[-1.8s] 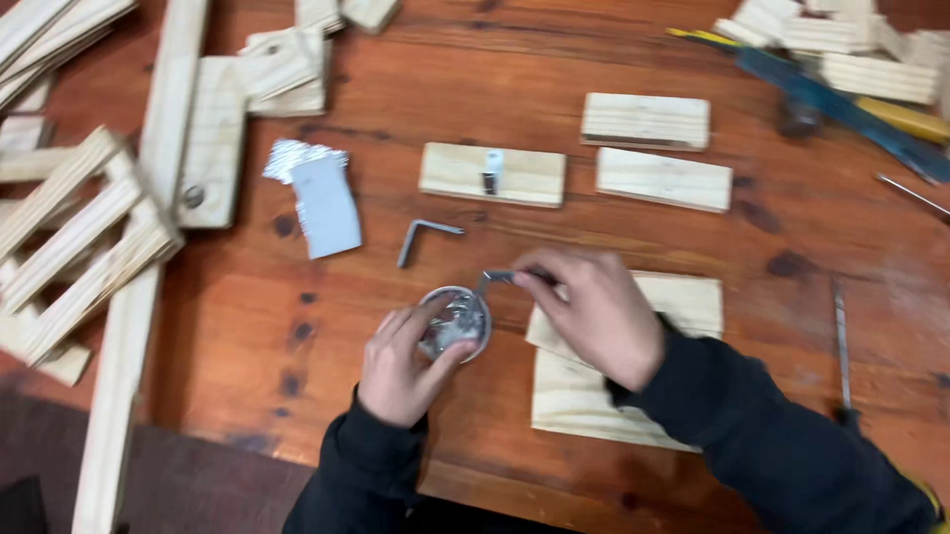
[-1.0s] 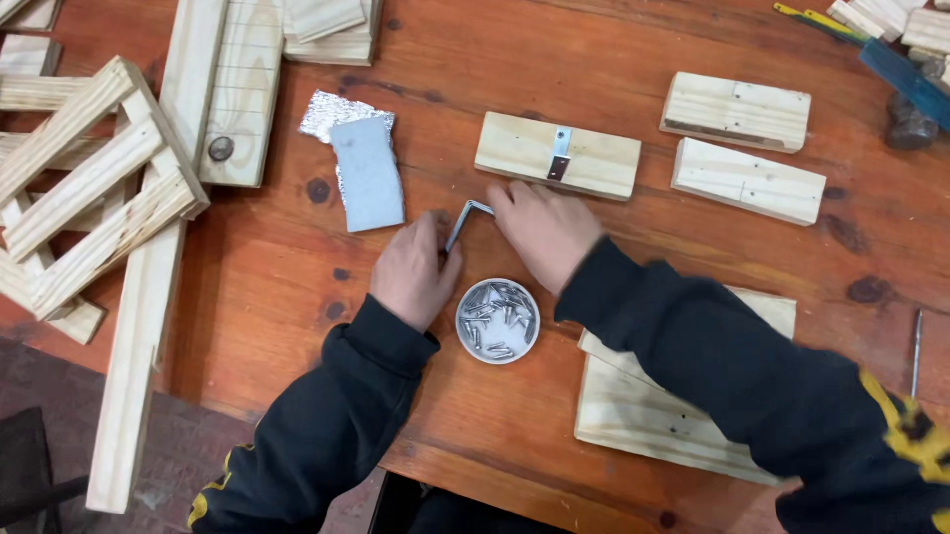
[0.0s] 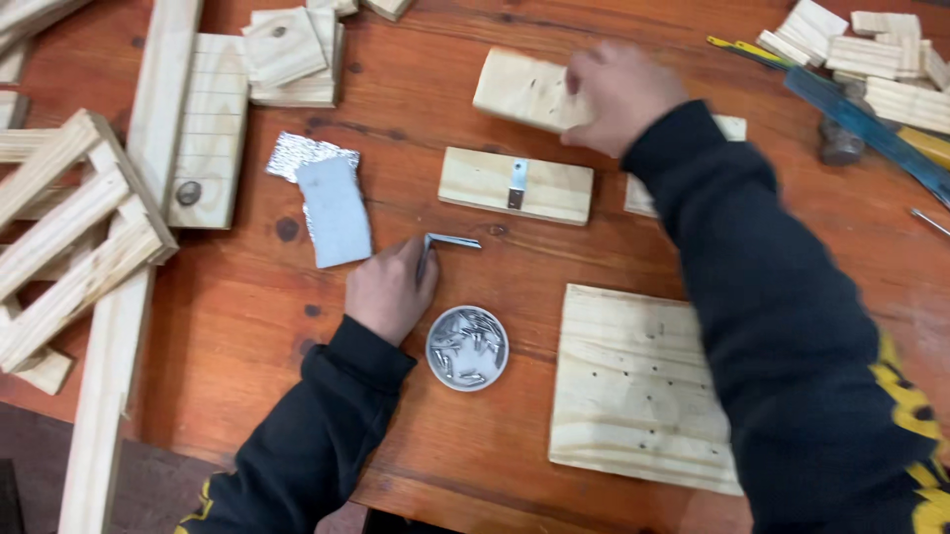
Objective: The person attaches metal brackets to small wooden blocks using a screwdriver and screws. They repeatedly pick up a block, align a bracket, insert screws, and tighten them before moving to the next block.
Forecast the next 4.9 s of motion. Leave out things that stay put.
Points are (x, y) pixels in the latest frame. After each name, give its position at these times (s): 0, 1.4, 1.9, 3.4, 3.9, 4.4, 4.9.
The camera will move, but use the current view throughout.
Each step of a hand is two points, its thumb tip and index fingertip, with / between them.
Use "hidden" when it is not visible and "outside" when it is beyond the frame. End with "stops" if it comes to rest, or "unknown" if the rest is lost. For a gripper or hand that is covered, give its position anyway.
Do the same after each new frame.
metal L-bracket: (517, 184) (704, 357) (669, 383) (685, 375) stops
yellowish wooden block with holes: (546, 95) (554, 114) stops
yellowish wooden block with holes: (515, 185) (695, 354) (669, 381) (691, 370) (681, 373) (683, 374) (690, 378)
screwdriver with black and green handle: (877, 434) (877, 434) (877, 434) (813, 390) (756, 382) (779, 376) (803, 374)
left hand: (432, 253)/(416, 266) (628, 471)/(630, 414) (651, 464)/(612, 370) (658, 360)/(659, 356) (655, 366)/(653, 356) (649, 363)/(659, 358) (652, 363)/(666, 356)
right hand: (568, 141)/(580, 92) (707, 422)/(752, 401) (839, 462)/(927, 491) (807, 394)/(886, 394) (868, 445)/(767, 409) (814, 429)/(805, 326) (844, 412)/(793, 367)

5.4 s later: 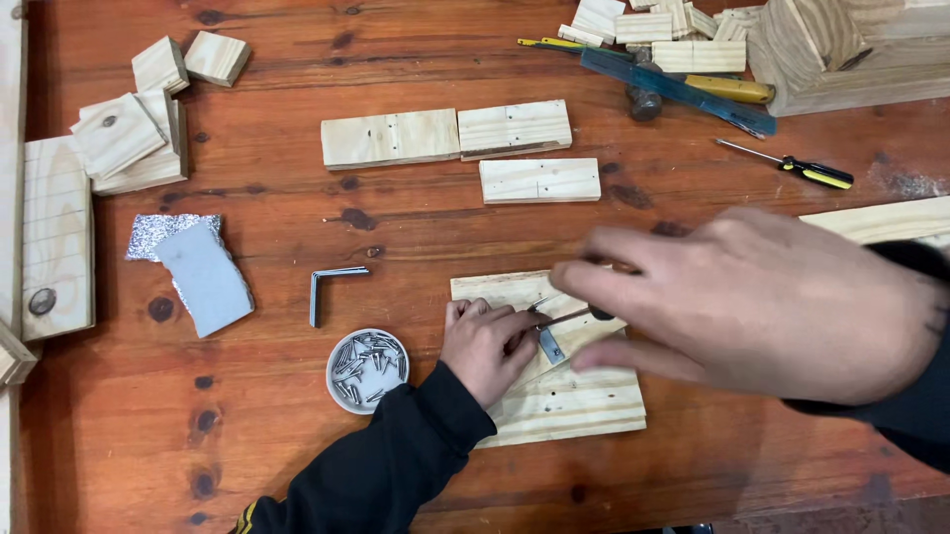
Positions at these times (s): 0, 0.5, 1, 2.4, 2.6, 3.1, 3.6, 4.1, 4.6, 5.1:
metal L-bracket: (548, 341) (550, 342) (553, 340) (562, 330) (558, 325) (556, 318) (558, 320) (552, 317) stops
yellowish wooden block with holes: (554, 337) (556, 337) (556, 335) (567, 329) (567, 325) (568, 318) (569, 320) (572, 336) (573, 350) (575, 314)
screwdriver with black and green handle: (595, 310) (592, 316) (595, 314) (651, 329) (651, 330) (648, 333) (645, 337) (580, 344) (593, 344) (608, 327)
left hand: (536, 331)/(548, 323) (535, 333)/(548, 325) (539, 329)/(546, 324) (492, 367)/(490, 350) (552, 356)/(554, 341) (559, 354)/(559, 351) (559, 355)/(562, 346) (555, 361)/(545, 346) (552, 355)/(547, 353) (549, 354)/(529, 363)
right hand: (589, 357)/(576, 292) (609, 327)/(578, 296) (582, 345)/(588, 302) (640, 340)/(645, 304) (640, 328)/(659, 301) (636, 336)/(673, 310) (622, 342)/(660, 304) (646, 348)/(597, 368) (655, 342)/(592, 324) (635, 340)/(583, 339)

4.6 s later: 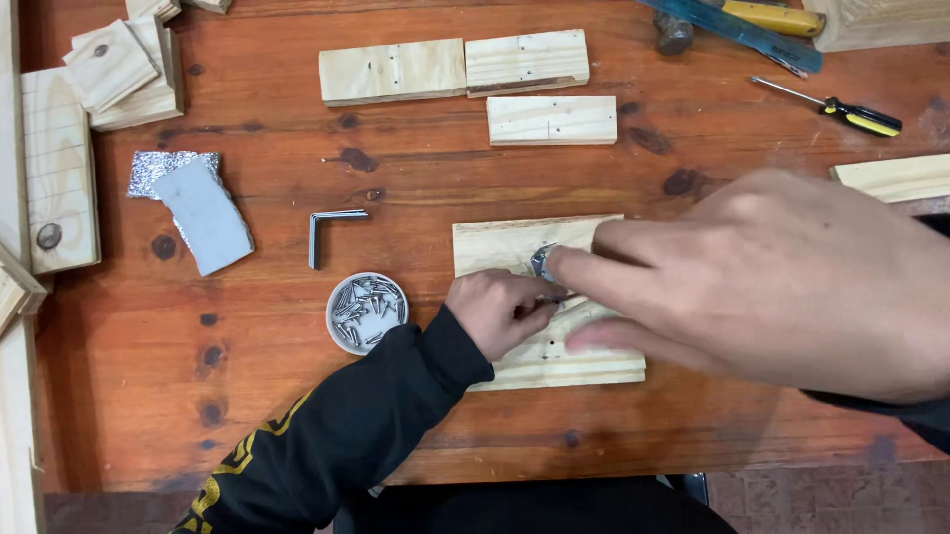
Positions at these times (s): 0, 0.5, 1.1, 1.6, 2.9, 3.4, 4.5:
metal L-bracket: (542, 264) (545, 267) (546, 267) (547, 267) (545, 270) (538, 277) (318, 217)
yellowish wooden block with holes: (567, 301) (571, 265) (573, 270) (572, 266) (561, 284) (543, 278) (543, 278)
screwdriver with black and green handle: (582, 292) (596, 274) (609, 277) (629, 285) (742, 298) (726, 311) (705, 279)
left hand: (547, 307)/(543, 305) (546, 306)/(524, 314) (549, 303)/(533, 313) (547, 303)/(546, 307) (559, 306)/(569, 298) (458, 319)/(457, 309) (333, 267)/(305, 258)
right hand: (648, 292)/(581, 271) (624, 288)/(568, 286) (646, 299)/(601, 296) (682, 296)/(588, 281) (775, 336)/(771, 273) (728, 329)/(746, 320) (363, 225)/(357, 215)

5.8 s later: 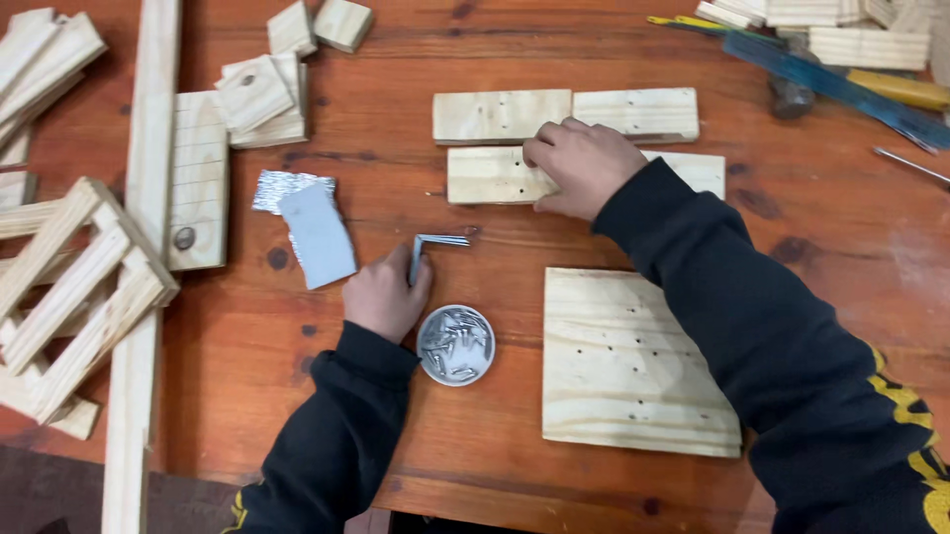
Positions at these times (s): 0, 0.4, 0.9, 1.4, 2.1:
yellowish wooden block with holes: (502, 114) (502, 114) (502, 114) (502, 114) (526, 121)
pale tapered wooden block: (680, 174) (649, 170) (655, 175) stops
wooden block with a dark edge: (635, 114) (635, 114) (635, 114) (635, 114) (661, 123)
left hand: (430, 263)/(405, 275) (438, 219)/(422, 200) (487, 199)/(473, 162) (461, 146)/(433, 108) (480, 134)/(471, 103)
right hand: (537, 213)/(541, 167) (641, 209)/(646, 154) (676, 203)/(667, 169) (688, 147)/(696, 114) (698, 140)/(684, 116)

